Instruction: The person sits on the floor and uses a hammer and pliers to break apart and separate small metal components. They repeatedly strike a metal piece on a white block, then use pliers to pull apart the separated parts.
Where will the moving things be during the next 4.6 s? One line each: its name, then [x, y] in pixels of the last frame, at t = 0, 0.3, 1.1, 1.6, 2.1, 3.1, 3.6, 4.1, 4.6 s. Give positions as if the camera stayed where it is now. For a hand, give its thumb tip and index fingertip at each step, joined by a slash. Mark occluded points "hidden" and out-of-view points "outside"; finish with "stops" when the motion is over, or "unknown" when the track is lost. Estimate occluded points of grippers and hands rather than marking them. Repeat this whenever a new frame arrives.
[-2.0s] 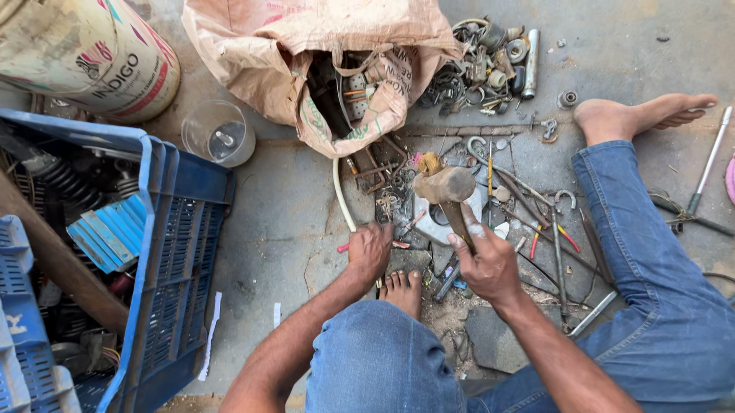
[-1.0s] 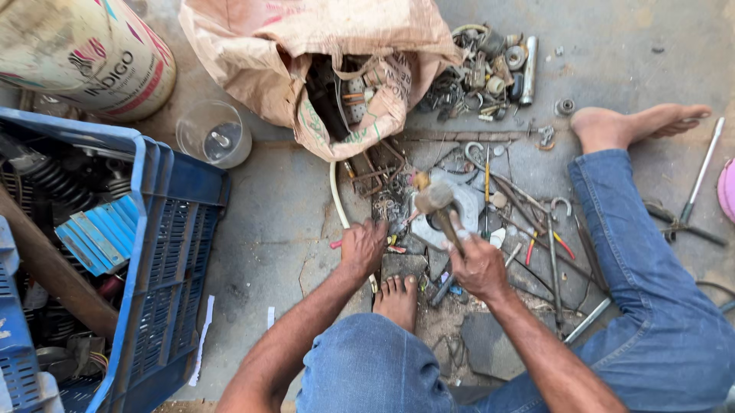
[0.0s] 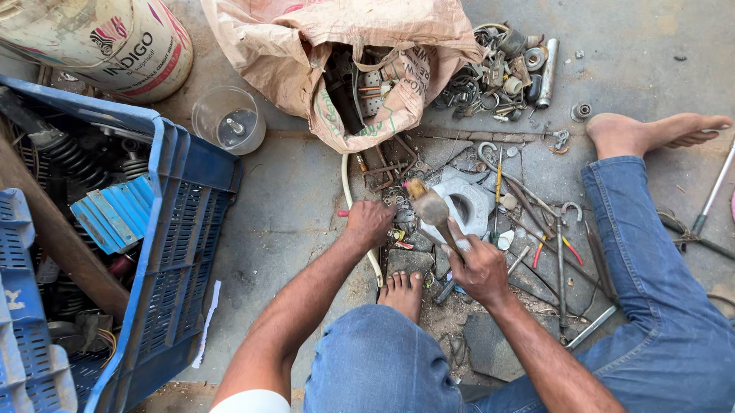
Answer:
hammer with wooden handle: [443, 232] [439, 233] [528, 269] [519, 270] [515, 270] [449, 214] [444, 211] [443, 214] [447, 222]
large red-handled pliers: [379, 213] [380, 214] [386, 193] [398, 179] [390, 213] [389, 234] [392, 238] [394, 234] [397, 232]
bent copper strip piece: hidden hidden [447, 206] [475, 209] [433, 212] hidden hidden hidden hidden
left hand: [382, 229]/[381, 216] [381, 233]/[382, 221] [394, 205]/[403, 186] [410, 203]/[432, 174] [387, 226]/[391, 220] [401, 247]/[388, 247] [395, 255]/[389, 246] [390, 251]/[387, 248] [391, 249]/[391, 244]
right hand: [446, 248]/[453, 218] [444, 253]/[446, 221] [512, 263]/[512, 265] [500, 260]/[500, 261] [497, 270]/[496, 270] [457, 236]/[462, 228] [456, 235]/[461, 224] [457, 235]/[459, 227] [457, 240]/[462, 230]

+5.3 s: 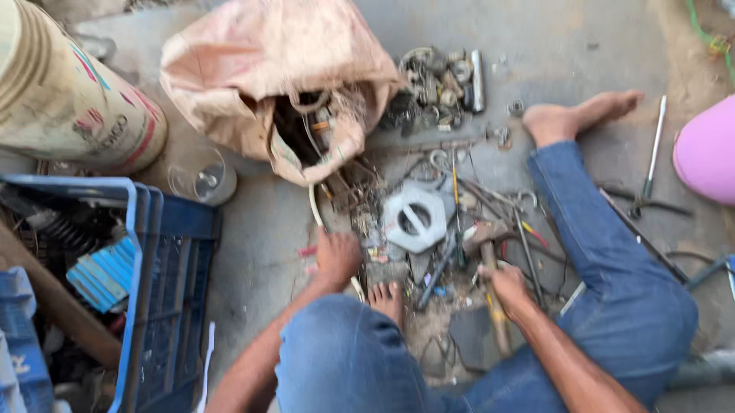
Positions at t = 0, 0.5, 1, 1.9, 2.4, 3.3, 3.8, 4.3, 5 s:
hammer with wooden handle: [490, 273] [470, 282] [490, 310] stops
large red-handled pliers: [340, 252] [354, 217] [378, 214] [408, 218] [418, 192] [436, 206] [412, 195] [413, 191] [400, 176]
bent copper strip piece: hidden [401, 222] [443, 226] [455, 185] [488, 178] [487, 189] [479, 200] [455, 192] [442, 223]
left hand: [353, 245]/[349, 247] [359, 228]/[361, 210] [386, 229]/[398, 203] [433, 237]/[450, 197] [418, 211]/[422, 186] [425, 231]/[441, 190] [426, 218]/[422, 198] [424, 215]/[424, 187] [406, 206]/[409, 183]
right hand: [481, 279]/[482, 280] [461, 285]/[476, 285] [518, 262]/[528, 248] [448, 194]/[461, 189] [505, 168]/[495, 173] [503, 180]/[496, 179] [490, 176]/[496, 169] [476, 184]/[484, 176] [475, 192]/[480, 189]

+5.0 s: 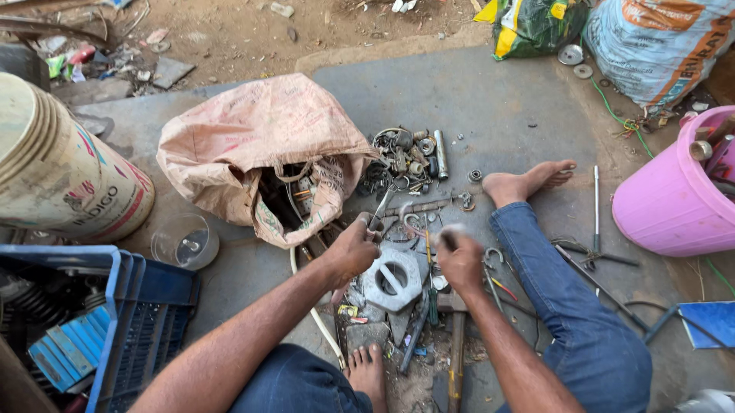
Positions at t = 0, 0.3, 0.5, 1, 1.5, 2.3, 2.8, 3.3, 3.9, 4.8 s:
large red-handled pliers: [372, 226] [367, 229] [363, 227] [361, 224] [357, 231] [360, 258] [390, 272] [401, 265] [409, 266] [409, 265]
bent copper strip piece: [413, 269] [411, 278] [425, 266] [412, 254] [412, 248] [409, 262] [410, 288] [422, 297] [433, 299] [431, 298]
left hand: [378, 253]/[381, 232] [371, 245]/[374, 224] [368, 247]/[373, 225] [361, 251]/[363, 231] [358, 247]/[364, 229] [353, 270]/[356, 266] [402, 296]/[394, 286] [422, 284]/[420, 286] [427, 284]/[424, 285] [426, 279]/[424, 283]
right hand: [439, 239]/[443, 237] [424, 275]/[428, 270] [422, 270]/[426, 267] [423, 273]/[430, 270] [427, 274]/[432, 267] [423, 287]/[424, 280] [416, 289]/[413, 285] [429, 281]/[430, 272] [434, 273]/[437, 270] [435, 269]/[434, 268]

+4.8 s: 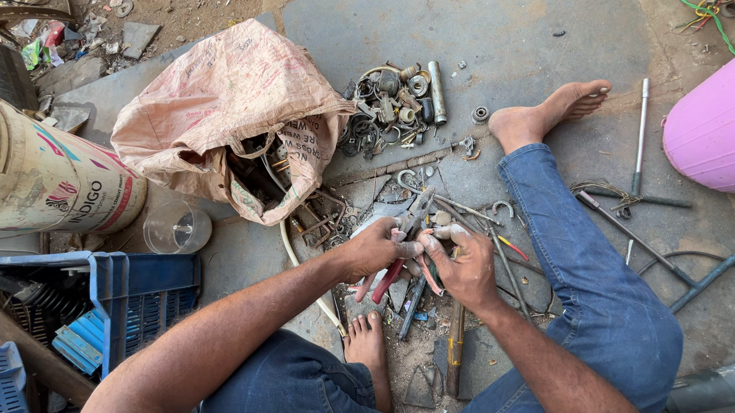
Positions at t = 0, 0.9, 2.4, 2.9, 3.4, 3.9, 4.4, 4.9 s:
large red-handled pliers: [402, 233] [389, 230] [386, 230] [386, 227] [386, 226] [374, 221] [370, 217] [365, 214]
small pliers with red and yellow handles: [497, 237] hidden [501, 236] [515, 247] [584, 193] [428, 243] [419, 247] [423, 248]
bent copper strip piece: [426, 268] [404, 258] [399, 264] [399, 265] [399, 260] [388, 253] [384, 250] [380, 246]
left hand: [421, 247]/[422, 250] [408, 243]/[405, 247] [406, 242]/[399, 248] [408, 246]/[403, 245] [401, 240]/[393, 249] [395, 230]/[388, 235] [392, 225]/[389, 230] [388, 223]/[385, 229]
right hand: [426, 238]/[427, 236] [497, 239]/[492, 230] [497, 240]/[510, 252] [511, 232]/[520, 243] [580, 205]/[570, 210] [439, 262]/[414, 250] [424, 270]/[416, 256] [428, 261]/[422, 269]

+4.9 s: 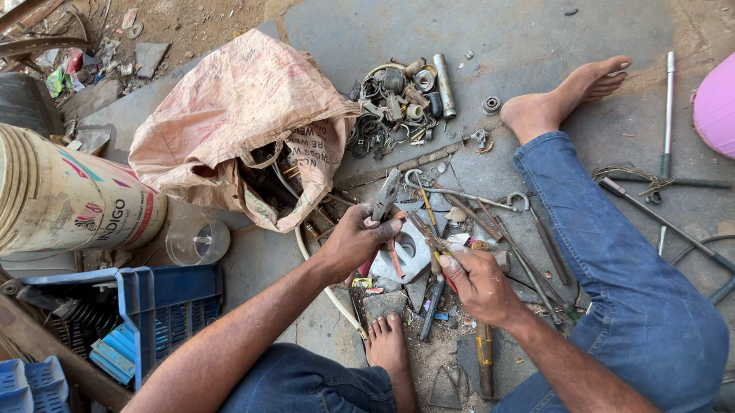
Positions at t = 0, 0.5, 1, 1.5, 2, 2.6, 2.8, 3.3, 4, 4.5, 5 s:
large red-handled pliers: [377, 216] [375, 213] [375, 213] [375, 213] [381, 218] [383, 216] [384, 216] [383, 214] [329, 226] [356, 223] [359, 220]
small pliers with red and yellow handles: [438, 247] [437, 248] [438, 246] [437, 246] [443, 247] [443, 249] [443, 249] [445, 254] [645, 234] [443, 253] [443, 250]
left hand: [400, 223]/[398, 230] [401, 222]/[399, 221] [401, 220]/[396, 224] [397, 221]/[394, 227] [401, 227]/[397, 225] [404, 227]/[398, 227] [403, 226]/[396, 228] [411, 215]/[407, 222] [356, 228]/[354, 231] [379, 227]/[374, 231] [382, 228]/[381, 228]
right hand: [443, 259]/[437, 268] [443, 259]/[435, 267] [446, 257]/[448, 275] [444, 255]/[452, 273] [450, 256]/[445, 262] [449, 259]/[449, 275] [450, 257]/[451, 273] [455, 250]/[436, 255] [646, 203]/[640, 217] [449, 264]/[431, 261] [450, 260]/[439, 263]

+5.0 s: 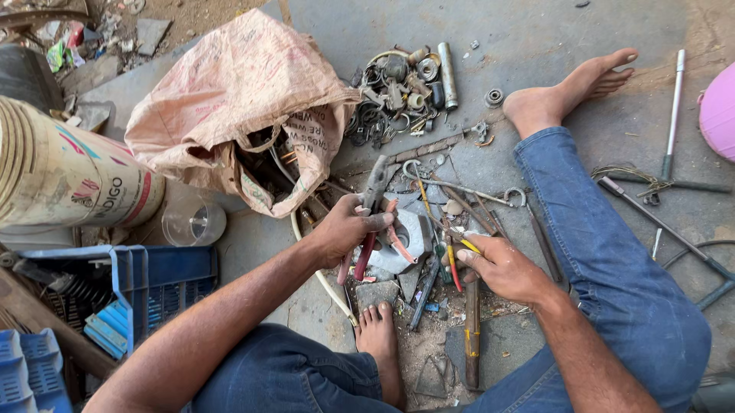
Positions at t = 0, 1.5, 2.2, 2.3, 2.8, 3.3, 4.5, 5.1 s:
large red-handled pliers: [369, 209] [387, 216] [393, 218] [393, 219] [392, 215] [350, 182] [323, 179] [328, 177]
small pliers with red and yellow handles: [452, 242] [442, 236] [440, 235] [443, 229] [476, 229] [487, 226] stops
bent copper strip piece: [396, 236] [420, 229] [422, 238] [418, 235] [425, 232] [450, 242] [446, 249] [449, 253]
left hand: [391, 217]/[390, 217] [415, 219]/[415, 219] [414, 211]/[415, 228] [413, 212]/[415, 228] [414, 211]/[413, 217] [364, 162]/[368, 164] [336, 157]/[346, 164] [344, 164]/[352, 166]
right hand: [459, 253]/[448, 255] [443, 256]/[429, 245] [450, 247]/[429, 244] [460, 237]/[439, 235] [435, 263]/[442, 227] [459, 249]/[459, 239] [463, 263]/[466, 263] [461, 270]/[468, 274]

